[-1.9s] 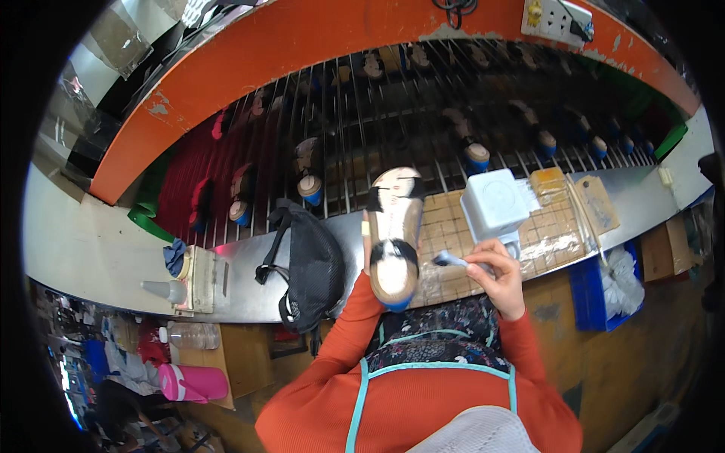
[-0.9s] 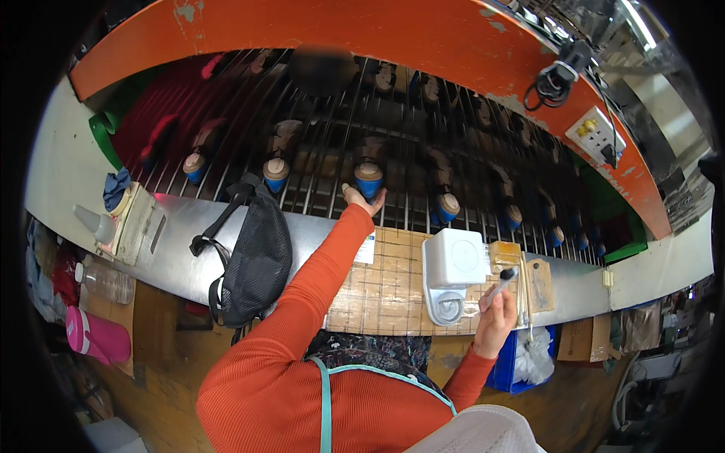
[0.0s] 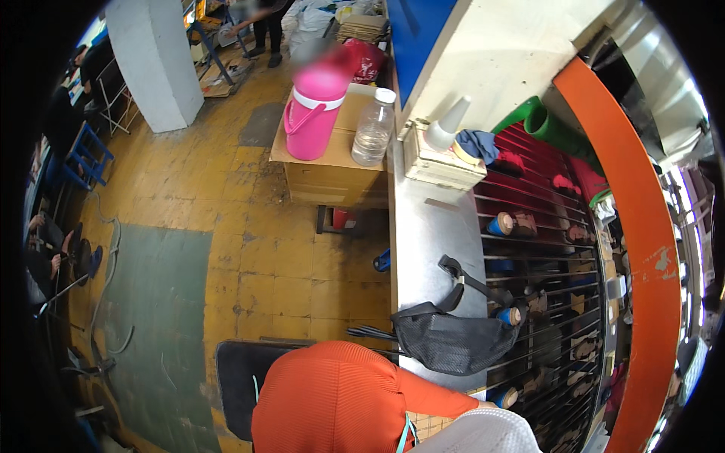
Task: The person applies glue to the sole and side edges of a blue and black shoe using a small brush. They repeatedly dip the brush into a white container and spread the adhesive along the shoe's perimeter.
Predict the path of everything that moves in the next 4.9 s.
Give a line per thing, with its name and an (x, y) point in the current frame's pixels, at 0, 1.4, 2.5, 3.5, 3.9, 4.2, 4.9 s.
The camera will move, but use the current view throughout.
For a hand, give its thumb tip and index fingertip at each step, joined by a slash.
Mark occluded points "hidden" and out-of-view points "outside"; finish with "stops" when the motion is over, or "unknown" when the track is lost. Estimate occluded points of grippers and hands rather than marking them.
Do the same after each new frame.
black-strapped sandal on blue last: hidden (481, 409) (446, 427) outside stops
left hand: (509, 418)/(492, 425) (464, 436)/(494, 425) (479, 394)/(504, 397) (449, 450)/(463, 449) outside (448, 447)/outside (446, 446)/(457, 452)
right hand: (508, 441)/(505, 445) outside outside outside outside outside outside

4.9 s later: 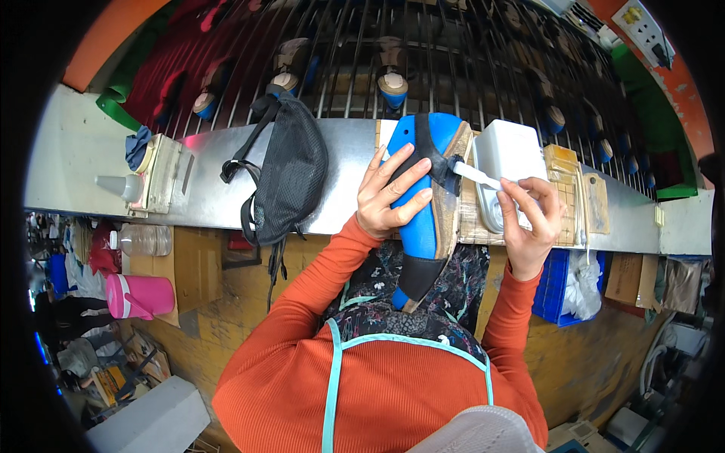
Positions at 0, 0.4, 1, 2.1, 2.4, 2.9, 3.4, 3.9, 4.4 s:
black-strapped sandal on blue last: (431, 207) (434, 208) (434, 207) (432, 192) (425, 187) (424, 188) (428, 188) (431, 189) (424, 185)
small white glue brush: (483, 179) (486, 182) (489, 188) (476, 210) (473, 189) (474, 186) (479, 187) (483, 188) (473, 211)
left hand: (427, 199)/(430, 192) (429, 197)/(434, 190) (431, 191)/(441, 184) (425, 172)/(429, 171) (422, 171)/(430, 169) (421, 171)/(432, 171) (422, 169)/(432, 170) (426, 171)/(435, 170) (420, 162)/(426, 161)
right hand: (499, 195)/(504, 180) (500, 198)/(505, 185) (511, 199)/(513, 186) (486, 230)/(491, 218) (486, 211)/(493, 196) (483, 207)/(495, 192) (495, 204)/(501, 190) (500, 204)/(505, 191) (487, 223)/(491, 210)

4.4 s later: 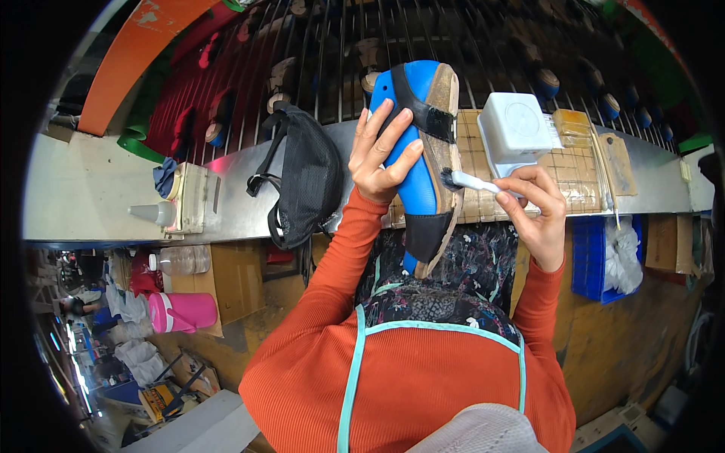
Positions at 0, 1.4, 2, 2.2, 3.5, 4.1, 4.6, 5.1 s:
black-strapped sandal on blue last: (426, 166) (413, 147) (407, 144) (406, 143) (412, 135) (417, 130) (392, 143) (430, 159)
small white glue brush: (481, 186) (477, 183) (470, 175) (471, 175) (477, 186) (484, 162) (540, 197) (537, 207)
left hand: (420, 146)/(421, 143) (411, 131)/(392, 115) unknown
right hand: (498, 196)/(499, 182) (489, 202)/(487, 190) (479, 190)/(483, 176) (482, 191)/(486, 176) (483, 196)/(485, 183) (490, 177)/(491, 164) (547, 208)/(549, 202) (543, 213)/(544, 210)

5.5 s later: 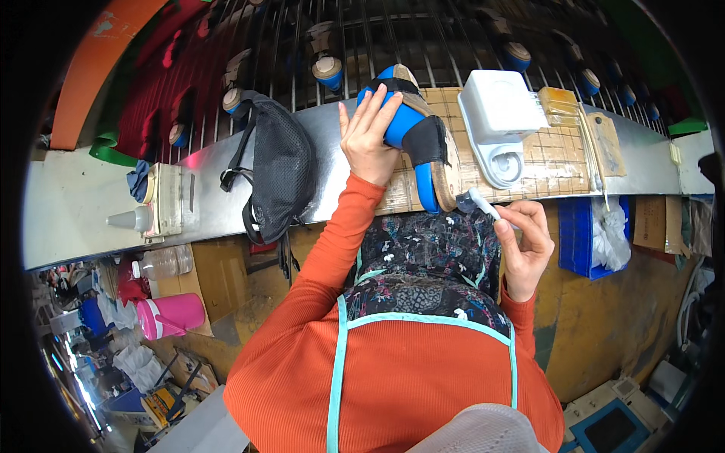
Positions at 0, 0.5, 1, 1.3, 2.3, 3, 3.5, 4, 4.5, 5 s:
black-strapped sandal on blue last: (415, 136) (411, 135) (408, 128) (428, 129) (453, 160) (453, 188) (437, 189) (381, 161) (583, 184) (365, 164)
small white glue brush: (489, 211) (478, 187) (477, 181) (485, 167) (487, 148) (489, 166) (473, 161) (652, 376) (667, 351) (631, 231)
left hand: (402, 128)/(402, 95) (391, 125)/(394, 95) (391, 122)/(391, 89) (415, 126)/(408, 91) (448, 226)/(455, 178) (448, 250)/(471, 209) (436, 252)/(466, 203) (355, 135)/(395, 108) (593, 351)/(576, 323) (353, 143)/(404, 135)
right hand: (495, 220)/(498, 206) (486, 202)/(491, 189) (484, 191)/(487, 178) (491, 176)/(496, 161) (493, 153)/(490, 138) (500, 168)/(497, 153) (488, 168)/(485, 156) (645, 349)/(600, 370) (634, 353)/(604, 364) (603, 223)/(594, 206)

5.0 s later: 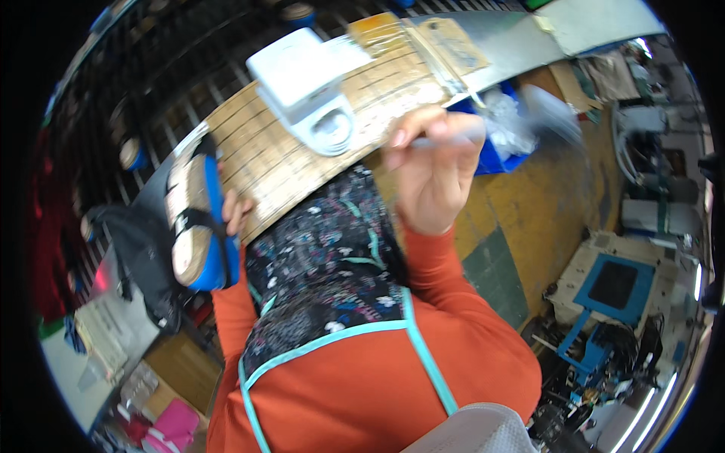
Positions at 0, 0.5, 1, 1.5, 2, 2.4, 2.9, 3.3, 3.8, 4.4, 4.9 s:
black-strapped sandal on blue last: (201, 215) (205, 223) (208, 218) (247, 185) (243, 200) (238, 201) (239, 202) (241, 196) (247, 193) (233, 194) (226, 193)
small white glue brush: (498, 131) (364, 124) (372, 131) (309, 144) (255, 156) (246, 146) (249, 140) (263, 146) (273, 119) (255, 167) (250, 166)
left hand: (179, 205)/(220, 163) (144, 236)/(210, 171) (138, 231)/(211, 167) (197, 179)/(250, 143) (217, 207)/(233, 177) (216, 208)/(228, 177) (215, 205)/(229, 168) (204, 189)/(238, 161) (190, 177)/(235, 136) (181, 182)/(223, 157) (176, 180)/(218, 168)
right hand: (451, 142)/(427, 128) (374, 128)/(373, 123) (381, 127)/(382, 131) (332, 151)/(329, 134) (275, 165)/(264, 147) (266, 149)/(252, 134) (270, 139)/(256, 126) (282, 145)/(267, 134) (293, 129)/(282, 114) (274, 174)/(265, 159) (268, 171)/(256, 156)

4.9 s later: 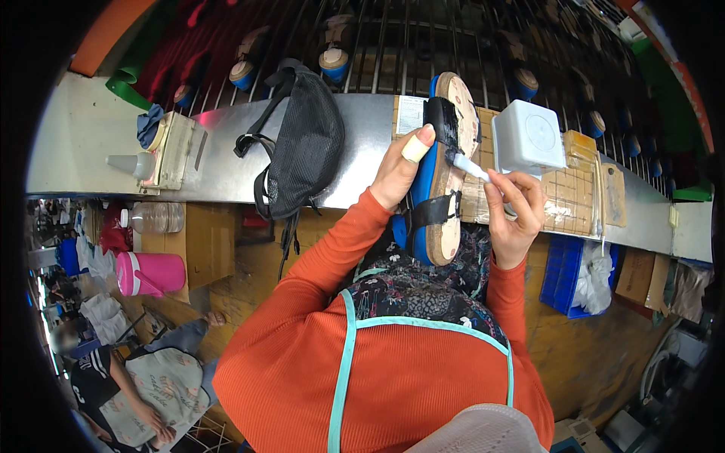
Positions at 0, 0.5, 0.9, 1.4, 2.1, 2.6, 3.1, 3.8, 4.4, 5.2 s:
black-strapped sandal on blue last: (442, 170) (438, 160) (439, 150) (429, 172) (417, 167) (422, 163) (437, 180) (441, 238) (447, 259) (445, 160)
small white glue brush: (478, 172) (473, 189) (473, 199) (474, 197) (470, 210) (473, 212) (486, 221) (457, 223) (453, 234) (461, 221)
left hand: (425, 126)/(443, 147) (426, 114)/(443, 130) (430, 103)/(444, 119) (412, 125)/(437, 131) (409, 133)/(418, 140) (414, 120)/(426, 131) (436, 123)/(457, 136) (449, 196)/(486, 244) (452, 218)/(486, 266) (413, 109)/(461, 110)
right hand: (484, 186)/(491, 171) (484, 200)/(486, 186) (485, 210)/(486, 196) (480, 210)/(480, 197) (479, 219)/(481, 206) (482, 222)/(484, 209) (497, 227)/(498, 214) (474, 222)/(468, 209) (473, 229)/(465, 217) (471, 231)/(473, 218)

